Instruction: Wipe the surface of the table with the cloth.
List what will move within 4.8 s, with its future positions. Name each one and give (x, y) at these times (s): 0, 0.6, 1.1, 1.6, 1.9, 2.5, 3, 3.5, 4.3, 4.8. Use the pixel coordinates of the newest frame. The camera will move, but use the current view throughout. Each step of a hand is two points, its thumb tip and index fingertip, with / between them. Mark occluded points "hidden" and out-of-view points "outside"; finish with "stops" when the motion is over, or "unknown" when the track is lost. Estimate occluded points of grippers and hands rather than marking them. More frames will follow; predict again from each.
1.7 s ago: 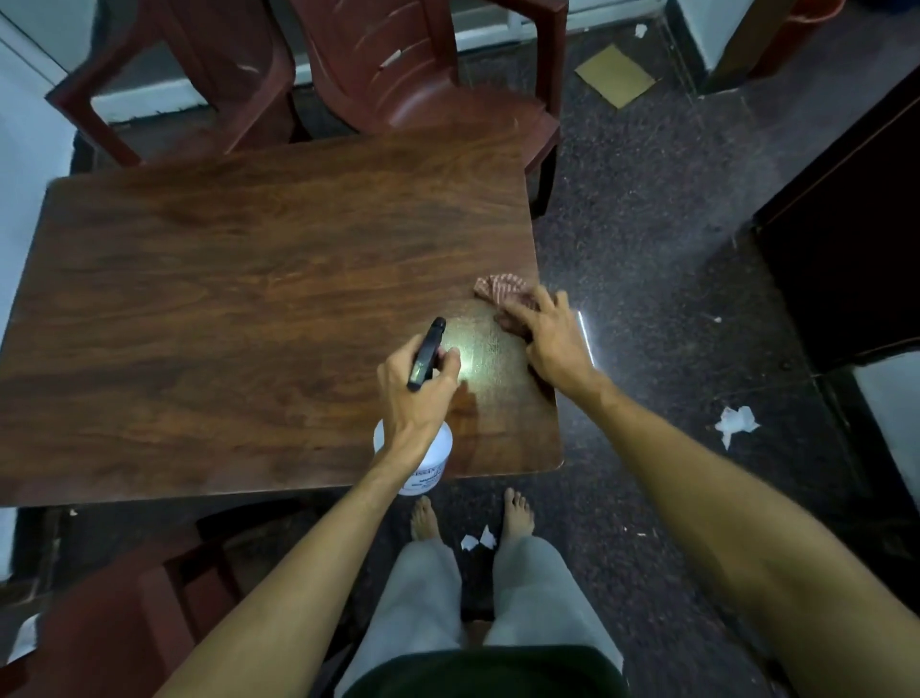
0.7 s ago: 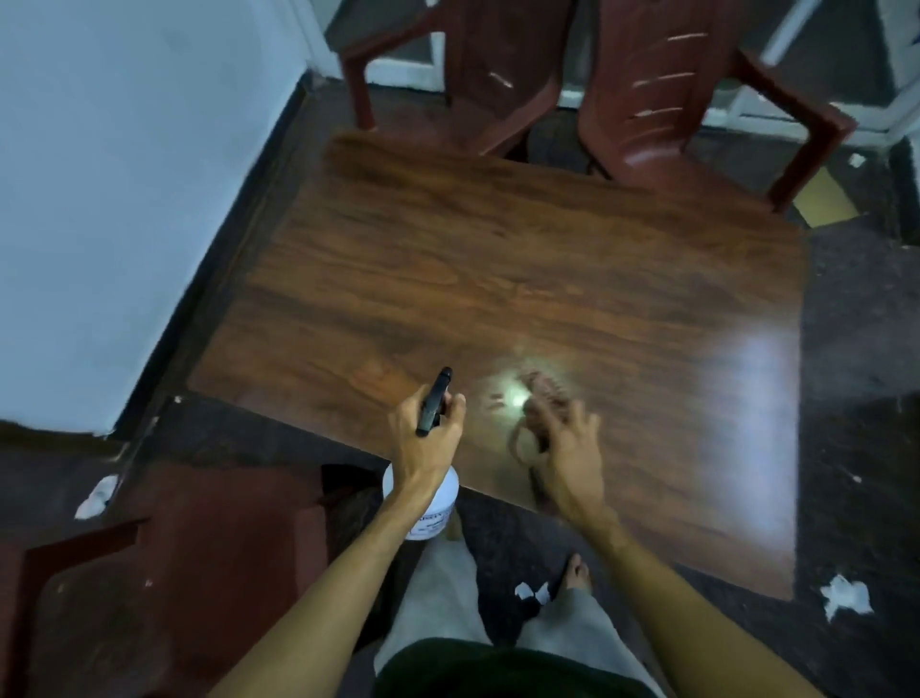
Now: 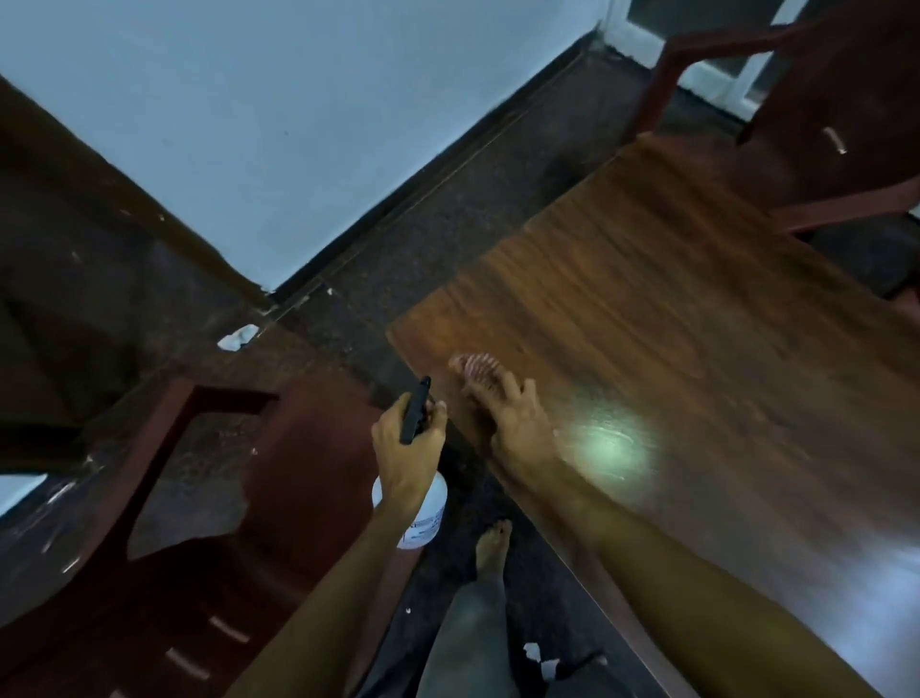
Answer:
white spray bottle with black nozzle: (420, 512) (391, 422) (476, 311) (531, 264) (549, 269) (585, 364) (643, 472) outside outside outside
red and white checked cloth: (578, 382) (472, 257) (530, 217) (615, 151) (699, 176) (654, 324) (765, 441) outside outside outside
left hand: (437, 406)/(433, 418) (408, 324)/(406, 339) (519, 225)/(514, 233) (581, 186)/(576, 193) (606, 189)/(599, 199) (661, 279)/(650, 292) (733, 376)/(718, 393) outside outside outside

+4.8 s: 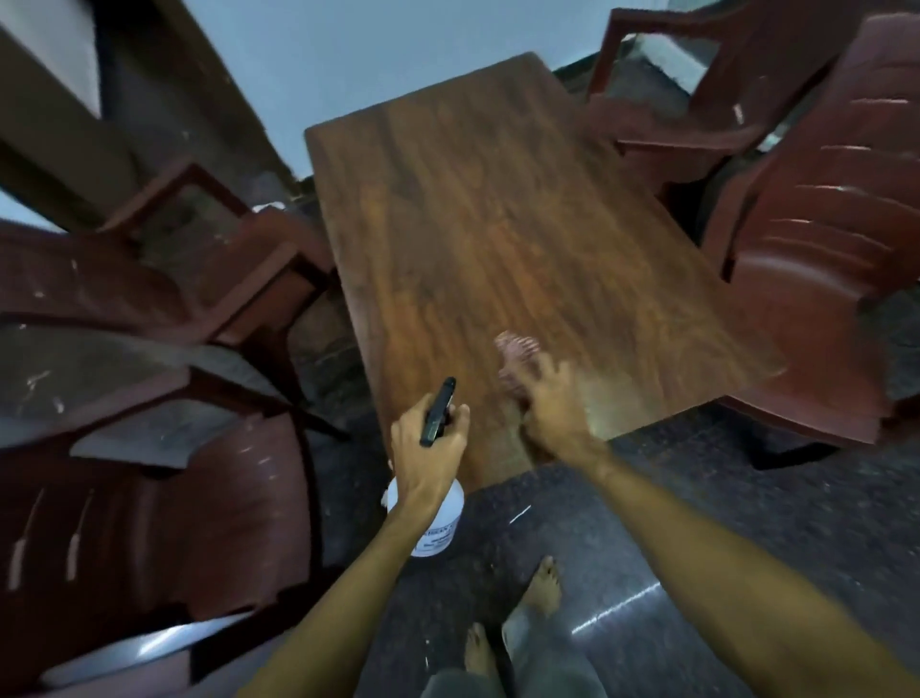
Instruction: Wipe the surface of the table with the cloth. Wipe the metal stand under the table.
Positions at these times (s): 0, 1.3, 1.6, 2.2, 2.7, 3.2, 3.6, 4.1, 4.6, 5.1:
white spray bottle with black nozzle: (438, 518) (372, 563) (346, 485) (368, 547) (554, 667) (620, 599) (521, 539) (485, 507) (471, 507) (462, 504)
red and white checked cloth: (516, 357) (381, 377) (351, 312) (373, 431) (616, 389) (776, 392) (555, 439) (501, 424) (465, 416) (446, 392)
left hand: (461, 408)/(456, 423) (347, 449)/(349, 474) (335, 392)/(335, 410) (351, 442)/(352, 462) (525, 531)/(531, 560) (612, 501)/(614, 516) (510, 478)/(515, 484) (470, 457)/(475, 473) (462, 458)/(463, 469) (455, 457)/(455, 467)
right hand: (536, 413)/(512, 356) (419, 393)/(377, 374) (386, 332)/(350, 313) (414, 461)/(370, 436) (649, 437)/(613, 392) (769, 434)/(780, 384) (562, 450)/(556, 430) (509, 429)/(500, 416) (485, 418)/(469, 410) (462, 405)/(444, 394)

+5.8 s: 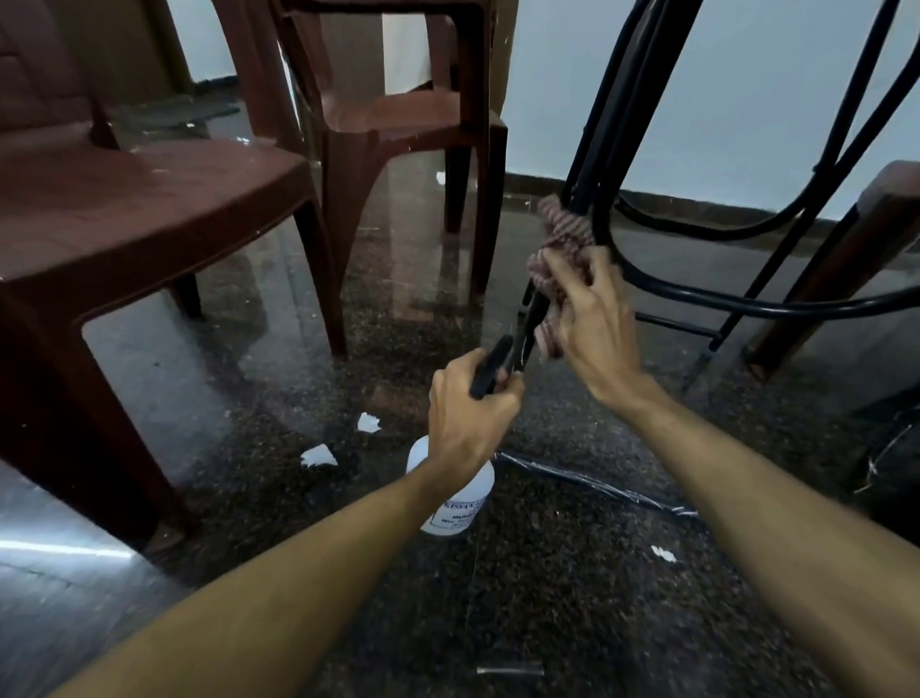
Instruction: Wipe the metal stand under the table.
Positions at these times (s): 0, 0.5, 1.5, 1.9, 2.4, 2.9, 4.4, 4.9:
white spray bottle with black nozzle: (456, 496) (430, 575) (418, 599) (422, 614) (418, 594) (422, 600) (549, 614) (644, 645)
red and white checked cloth: (558, 256) (517, 415) (481, 438) (567, 458) (499, 449) (505, 462) (663, 500) (860, 591)
left hand: (511, 374)/(496, 395) (478, 453)/(464, 475) (460, 485)/(451, 504) (473, 498)/(464, 518) (465, 485)/(451, 505) (467, 494)/(458, 509) (603, 516)/(598, 528) (731, 568)/(718, 576)
right hand: (563, 311)/(549, 256) (536, 431)/(510, 406) (505, 505)/(491, 456) (579, 504)/(573, 456) (511, 478)/(505, 438) (517, 518)/(500, 468) (669, 539)/(658, 494) (882, 628)/(902, 594)

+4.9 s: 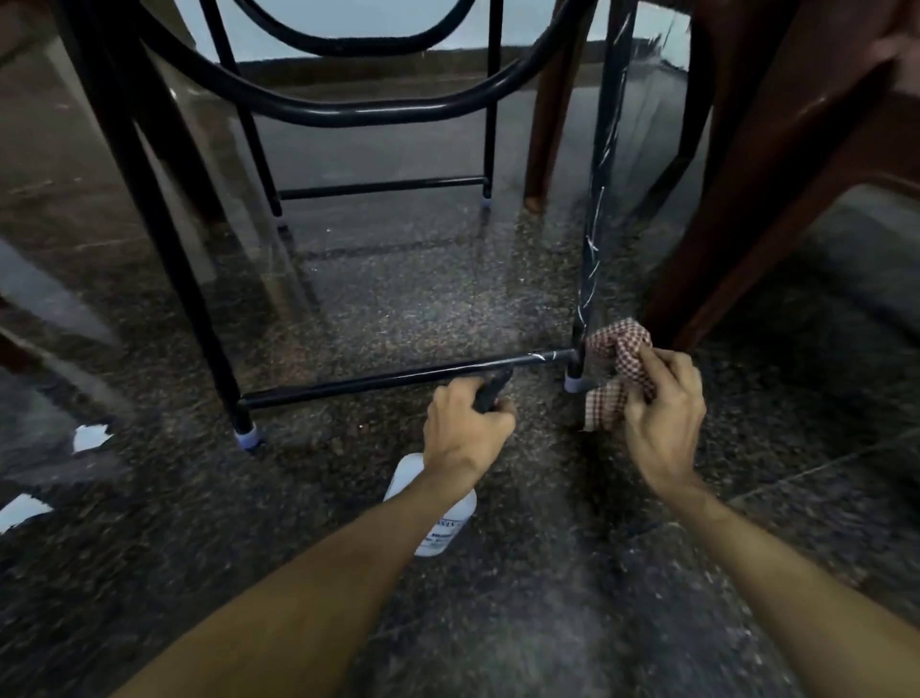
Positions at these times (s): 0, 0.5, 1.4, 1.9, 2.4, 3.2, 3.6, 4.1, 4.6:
white spray bottle with black nozzle: (441, 518) (487, 497) (432, 488) (496, 409) (515, 289) (476, 279) (491, 299) (482, 388) (480, 410)
red and white checked cloth: (617, 364) (618, 354) (562, 351) (577, 318) outside outside outside (578, 182) (598, 188)
left hand: (505, 400)/(491, 414) (546, 382)/(536, 398) (484, 373)/(474, 387) (560, 266)/(539, 298) (594, 84)/(575, 116) (554, 90)/(538, 112) (563, 125)/(546, 145) (538, 259)/(524, 278) (532, 289)/(522, 303)
right hand: (637, 387)/(644, 350) (630, 371)/(641, 334) (579, 388)/(565, 345) (594, 345)/(585, 307) (667, 43)/outside outside (671, 4)/outside (618, 206)/(600, 162) (609, 203)/(623, 157)

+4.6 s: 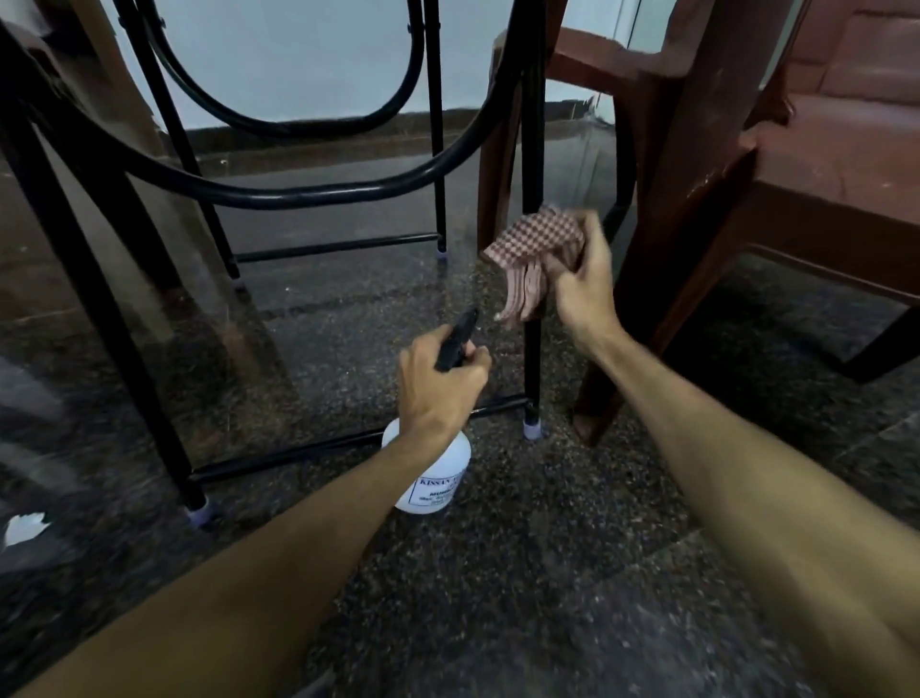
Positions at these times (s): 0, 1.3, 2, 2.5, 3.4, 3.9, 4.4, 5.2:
white spray bottle with black nozzle: (433, 474) (157, 686) outside outside outside (26, 681) outside outside
red and white checked cloth: (532, 255) (268, 465) (154, 457) outside outside (121, 402) (139, 468) (51, 480)
left hand: (476, 352)/(467, 366) (194, 519)/(180, 547) (54, 516)/(36, 547) outside outside (51, 483)/(15, 527) (66, 572)/(38, 609) outside
right hand: (542, 267)/(551, 227) (284, 486)/(263, 453) (186, 455)/(155, 418) (16, 220)/outside (95, 212)/(7, 140) (184, 402)/(111, 378) (201, 490)/(164, 465) (108, 464)/(72, 446)

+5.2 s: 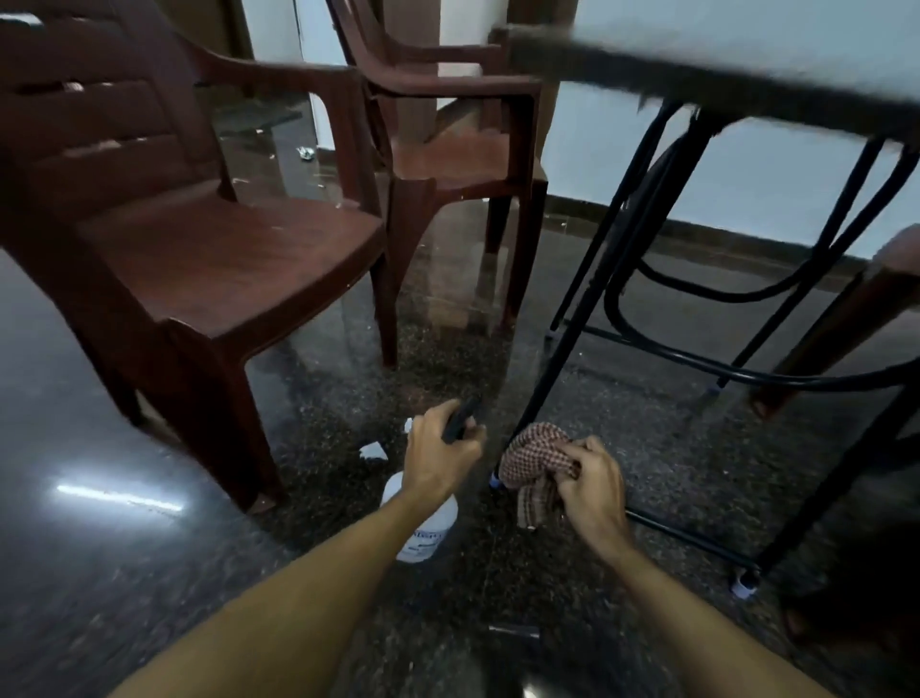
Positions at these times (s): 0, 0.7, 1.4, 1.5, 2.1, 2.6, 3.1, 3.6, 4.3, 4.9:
white spray bottle with black nozzle: (425, 525) hidden outside outside outside outside outside outside outside outside
red and white checked cloth: (536, 463) hidden outside outside outside outside outside outside outside outside

